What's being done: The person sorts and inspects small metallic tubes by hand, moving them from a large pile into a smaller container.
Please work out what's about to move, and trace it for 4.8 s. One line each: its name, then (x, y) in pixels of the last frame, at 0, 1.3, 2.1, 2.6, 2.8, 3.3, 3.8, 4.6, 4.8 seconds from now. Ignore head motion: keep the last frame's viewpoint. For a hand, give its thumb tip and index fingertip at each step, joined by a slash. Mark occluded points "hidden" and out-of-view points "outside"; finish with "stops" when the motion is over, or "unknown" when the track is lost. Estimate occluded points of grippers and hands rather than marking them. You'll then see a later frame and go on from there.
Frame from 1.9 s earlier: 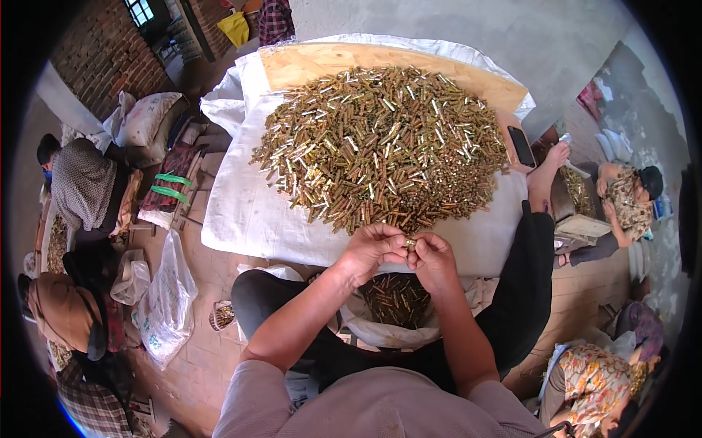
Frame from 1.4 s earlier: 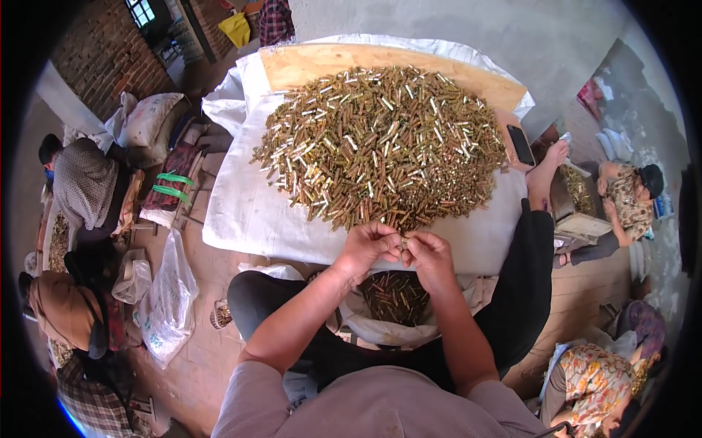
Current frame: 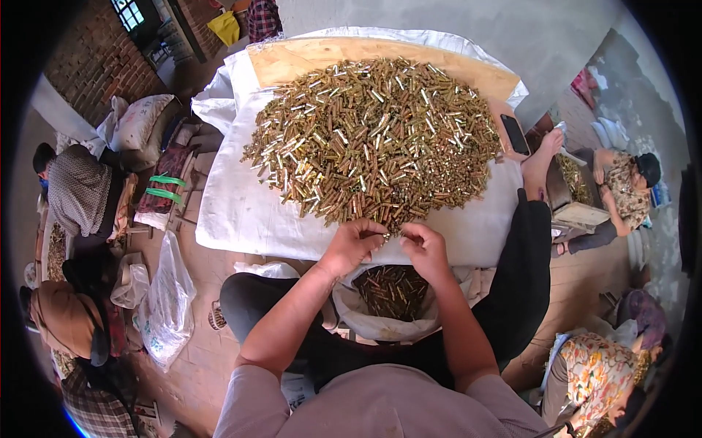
small brass-colored metal tube: (392, 233) (397, 241) (406, 245) (407, 246) (406, 247) (403, 246) (398, 244) hidden hidden
left hand: (382, 240)/(384, 234) (389, 243)/(391, 240) (397, 244)/(400, 244) (399, 245)/(402, 244) (399, 246)/(402, 246) (396, 247)/(400, 245) (393, 244)/(392, 242) (323, 211)/(325, 204) (322, 215)/(323, 208)

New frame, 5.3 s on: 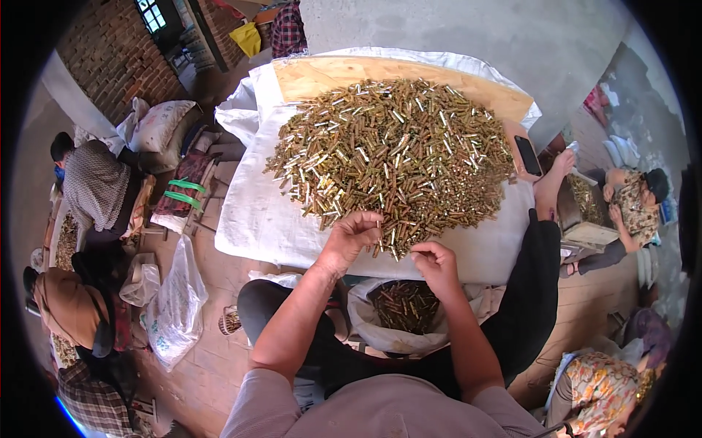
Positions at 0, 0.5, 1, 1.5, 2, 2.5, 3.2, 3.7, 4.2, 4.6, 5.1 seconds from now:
small brass-colored metal tube: (380, 226) (403, 249) (403, 252) (405, 254) (415, 257) hidden hidden hidden hidden hidden hidden
small brass-colored metal tube: hidden hidden hidden hidden hidden hidden (367, 217) (396, 243) (407, 251) (408, 253) (416, 259)
left hand: (379, 230)/(380, 219) (396, 241)/(398, 236) (398, 243)/(398, 243) (399, 244)/(398, 244) (407, 250)/(409, 249) (343, 208)/(332, 200) (367, 223)/(368, 213) (391, 245)/(394, 238) (402, 252)/(405, 246) (404, 252)/(406, 249) (410, 258)/(411, 259)
right hand: (415, 255)/(415, 250) (414, 254)/(413, 250) (412, 258)/(412, 255) (414, 256)/(413, 254) (425, 255)/(423, 254) (397, 291)/(396, 289) (414, 255)/(414, 250) (415, 250)/(413, 248) (418, 251)/(415, 249) (418, 254)/(415, 253) (425, 258)/(422, 256)

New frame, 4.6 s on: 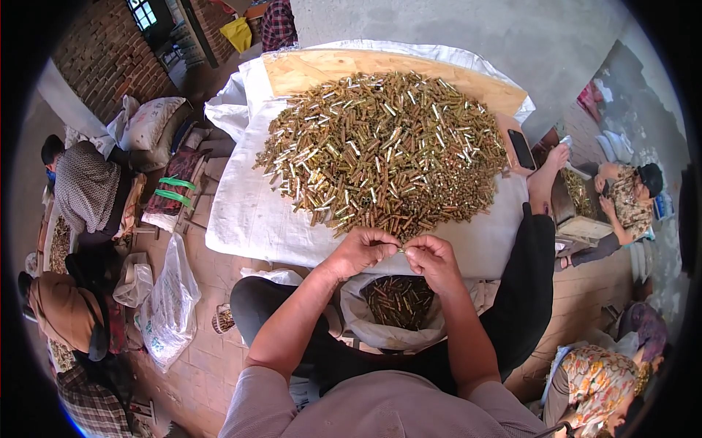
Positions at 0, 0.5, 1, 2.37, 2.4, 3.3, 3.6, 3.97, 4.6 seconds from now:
small brass-colored metal tube: hidden hidden hidden (385, 228) (387, 230) (397, 246) (407, 254) (393, 265) hidden
left hand: (396, 247)/(399, 244) (403, 253)/(404, 255) (395, 243)/(396, 242) (384, 229)/(385, 222) (385, 230)/(386, 224) (392, 237)/(390, 237) (400, 244)/(400, 242) (362, 219)/(358, 209) (359, 213)/(356, 205)
right hand: (411, 249)/(408, 248) (418, 253)/(415, 251) (414, 253)/(411, 252) (406, 252)/(413, 250) (405, 251)/(411, 249) (403, 252)/(406, 248) (413, 253)/(414, 251) (403, 267)/(403, 267) (415, 251)/(415, 246)

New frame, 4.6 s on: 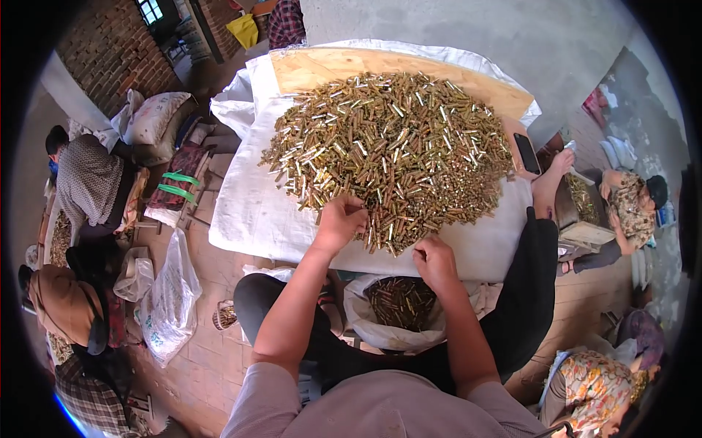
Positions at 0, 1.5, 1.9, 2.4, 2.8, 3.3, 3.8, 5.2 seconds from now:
small brass-colored metal tube: (364, 209) (405, 248) (411, 252) hidden hidden hidden hidden hidden
small brass-colored metal tube: hidden hidden hidden hidden hidden (377, 221) (389, 236) (402, 247)
left hand: (363, 213)/(360, 204) (400, 240)/(398, 239) (398, 240)/(397, 236) (345, 226)/(344, 222) (365, 222)/(364, 216) (373, 225)/(373, 219) (387, 238)/(387, 233) (400, 247)/(402, 244)

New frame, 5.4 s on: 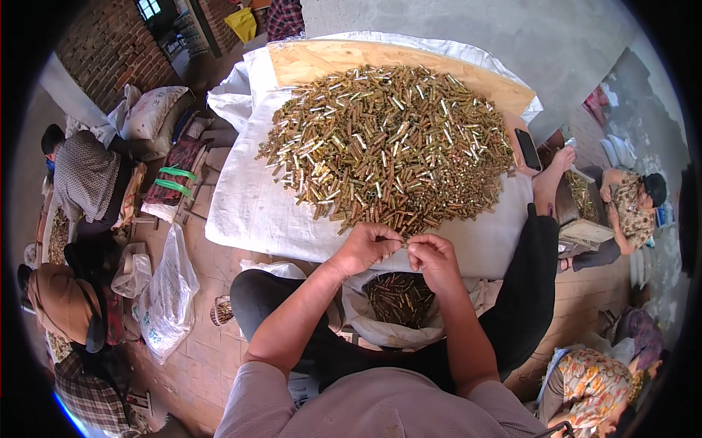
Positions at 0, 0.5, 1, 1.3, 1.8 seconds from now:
small brass-colored metal tube: (404, 243) (414, 249) (417, 248) (418, 246) (410, 247)

